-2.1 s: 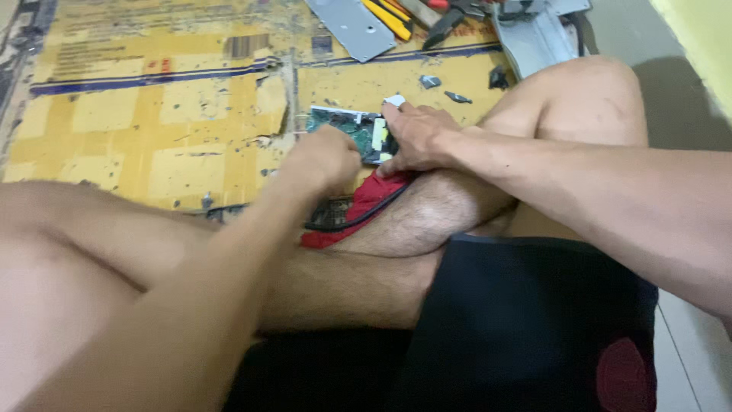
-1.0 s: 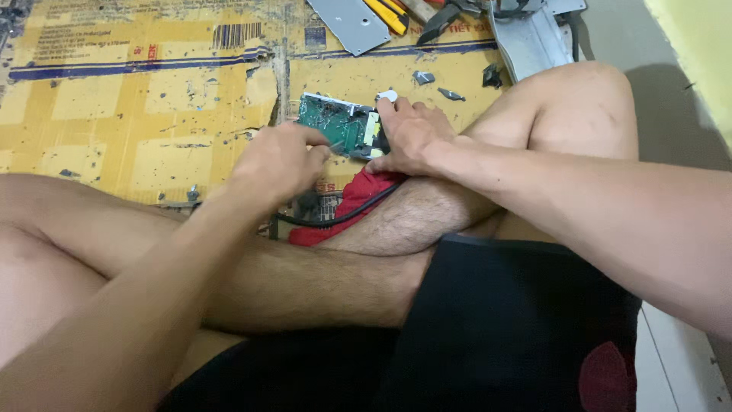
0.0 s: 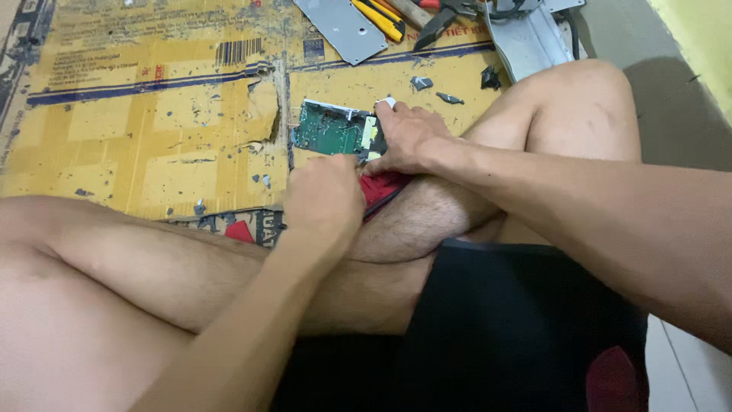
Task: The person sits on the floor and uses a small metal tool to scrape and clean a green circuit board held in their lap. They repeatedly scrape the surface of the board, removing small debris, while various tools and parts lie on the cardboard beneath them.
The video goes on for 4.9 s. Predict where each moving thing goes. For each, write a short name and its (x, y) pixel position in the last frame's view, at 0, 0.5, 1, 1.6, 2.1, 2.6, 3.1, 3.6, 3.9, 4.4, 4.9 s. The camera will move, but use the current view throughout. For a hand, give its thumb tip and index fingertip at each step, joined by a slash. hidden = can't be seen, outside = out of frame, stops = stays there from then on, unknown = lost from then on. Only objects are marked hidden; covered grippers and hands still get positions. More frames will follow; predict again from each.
thin metal scraping tool: hidden hidden (345, 167) (342, 168) (344, 167) (346, 167) (348, 166) (336, 172) (336, 174) (331, 175) (317, 164)
left hand: (341, 179)/(345, 182) (360, 172)/(358, 176) (340, 183)/(346, 180) (330, 178)/(336, 184) (333, 178)/(331, 180) (344, 177)/(335, 176) (338, 177)/(338, 182) (328, 176)/(333, 174) (331, 181)/(336, 177) (328, 181)/(334, 176) (318, 177)/(325, 172)
right hand: (365, 170)/(382, 121) (373, 167)/(386, 121) (372, 172)/(387, 124) (363, 176)/(379, 126) (366, 175)/(378, 126) (365, 178)/(382, 129) (364, 179)/(381, 129) (349, 169)/(372, 126) (350, 166)/(373, 126) (338, 159)/(375, 132) (347, 164)/(370, 132)

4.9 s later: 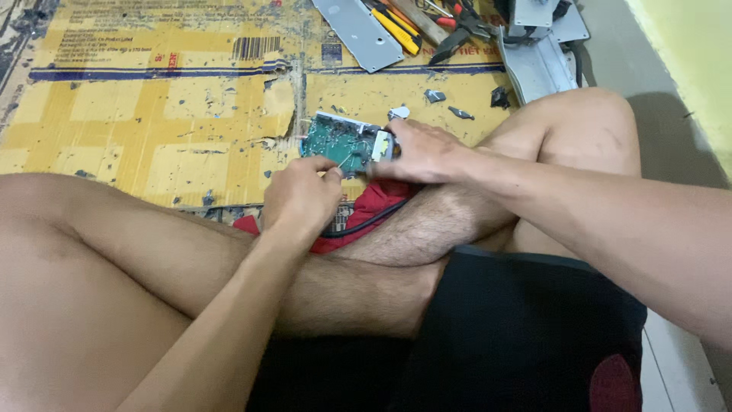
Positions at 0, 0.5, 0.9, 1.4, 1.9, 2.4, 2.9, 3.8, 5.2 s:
thin metal scraping tool: (340, 166) hidden hidden hidden hidden hidden hidden hidden (356, 167)
left hand: (341, 178)/(345, 174) (352, 178)/(344, 182) (371, 181)/(353, 184) (370, 179)/(375, 178) (344, 161)/(332, 175) (343, 160)/(338, 170) (348, 171)/(338, 172) (358, 166)/(356, 171) (354, 159)/(355, 164)
right hand: (367, 168)/(390, 139) (378, 190)/(393, 143) (373, 189)/(390, 137) stops

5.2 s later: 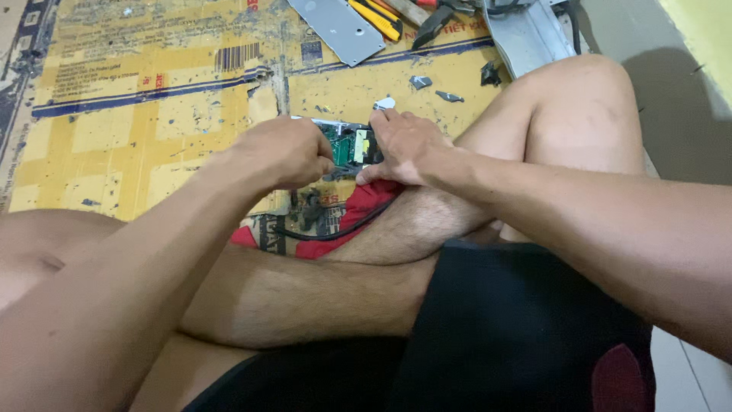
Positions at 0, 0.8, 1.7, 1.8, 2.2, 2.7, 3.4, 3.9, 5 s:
green circuit board with gray casing: (355, 145) (355, 146) (351, 145) (352, 142) (352, 140) (352, 139) (357, 123) stops
thin metal scraping tool: (333, 167) hidden hidden hidden (323, 162) (323, 174) (329, 174) (329, 176) (287, 153)
left hand: (329, 160)/(333, 164) (329, 156)/(328, 158) (341, 183)/(345, 186) (341, 178)/(345, 184) (331, 176)/(333, 176) (328, 183)/(325, 177) (331, 183)/(327, 180) (331, 183)/(329, 179) (295, 167)/(297, 166)
right hand: (359, 181)/(379, 134) (359, 182)/(379, 134) (357, 182)/(373, 129) (353, 178)/(376, 133) (344, 177)/(370, 121) (360, 177)/(363, 181) (370, 163)/(363, 168) (367, 174)/(366, 174) (358, 159)/(354, 161)

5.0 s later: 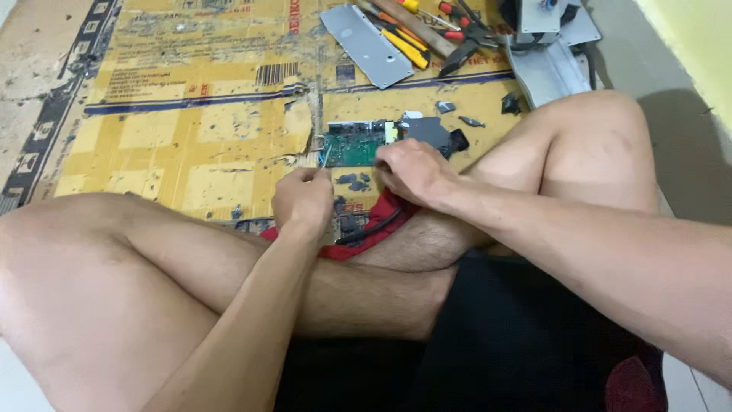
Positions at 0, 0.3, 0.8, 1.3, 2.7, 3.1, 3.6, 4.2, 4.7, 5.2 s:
green circuit board with gray casing: (388, 141) (388, 141) (394, 134) (395, 134) (388, 149) (386, 161) (386, 162) (388, 160) (384, 160) (388, 153)
thin metal scraping tool: (324, 165) (329, 166) (334, 165) (343, 169) (348, 175) (357, 177) (381, 184) hidden hidden (362, 190)
left hand: (331, 177)/(330, 177) (330, 178)/(331, 180) (333, 179)/(333, 180) (346, 181)/(346, 181) (350, 184)/(351, 184) (356, 187)/(356, 183) (368, 186)/(380, 189) (364, 196)/(370, 189) (358, 183)/(362, 184) (360, 199)/(362, 197)
right hand: (385, 176)/(380, 178) (387, 176)/(377, 179) (421, 161)/(414, 164) (425, 178)/(423, 171) (410, 177)/(422, 132) (414, 192)/(419, 137) (414, 199)/(415, 142) (412, 195)/(412, 135) (415, 195)/(414, 140) (389, 178)/(399, 127)

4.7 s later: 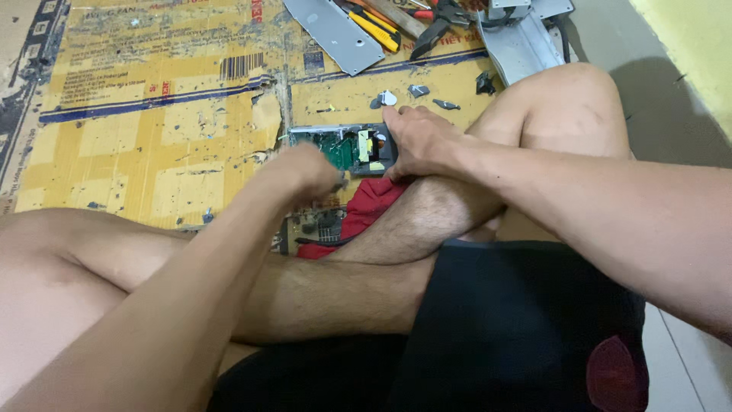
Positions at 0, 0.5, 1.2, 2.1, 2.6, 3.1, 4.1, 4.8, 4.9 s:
thin metal scraping tool: hidden (338, 182) (333, 186) (334, 188) (327, 177) (357, 177) (360, 179) hidden hidden
left hand: (332, 175)/(337, 175) (335, 192)/(338, 188) (336, 195)/(334, 190) (337, 196)/(332, 194) (333, 190)/(335, 186) (343, 179)/(354, 181) (344, 181)/(357, 179) (383, 181)/(372, 188) (393, 165)/(361, 174)
right hand: (392, 183)/(388, 125) (364, 167)/(371, 113) (350, 162)/(345, 162) (365, 121)/(368, 118) (373, 169)/(393, 122) (376, 189)/(392, 139) (375, 189)/(394, 142) (380, 181)/(393, 140) (378, 181)/(392, 137)

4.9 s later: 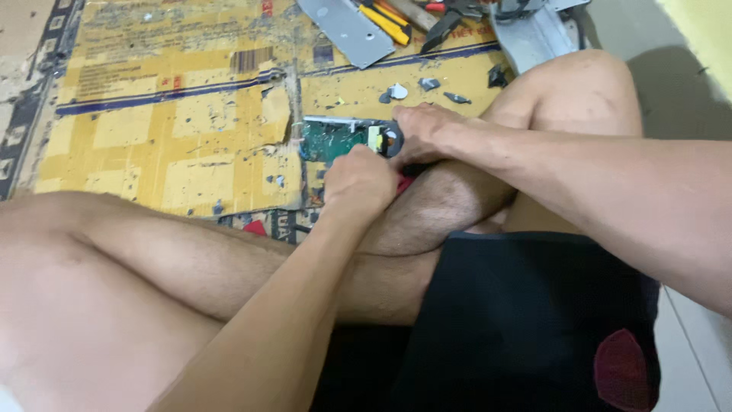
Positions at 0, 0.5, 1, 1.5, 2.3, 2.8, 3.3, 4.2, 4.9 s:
left hand: (401, 160)/(370, 170) (388, 168)/(382, 178) (391, 164)/(378, 168) (391, 177)/(388, 174) (357, 178)/(366, 180) (357, 172)/(369, 172) (362, 178)/(363, 181) (373, 185)/(375, 188) (391, 162)/(385, 171)

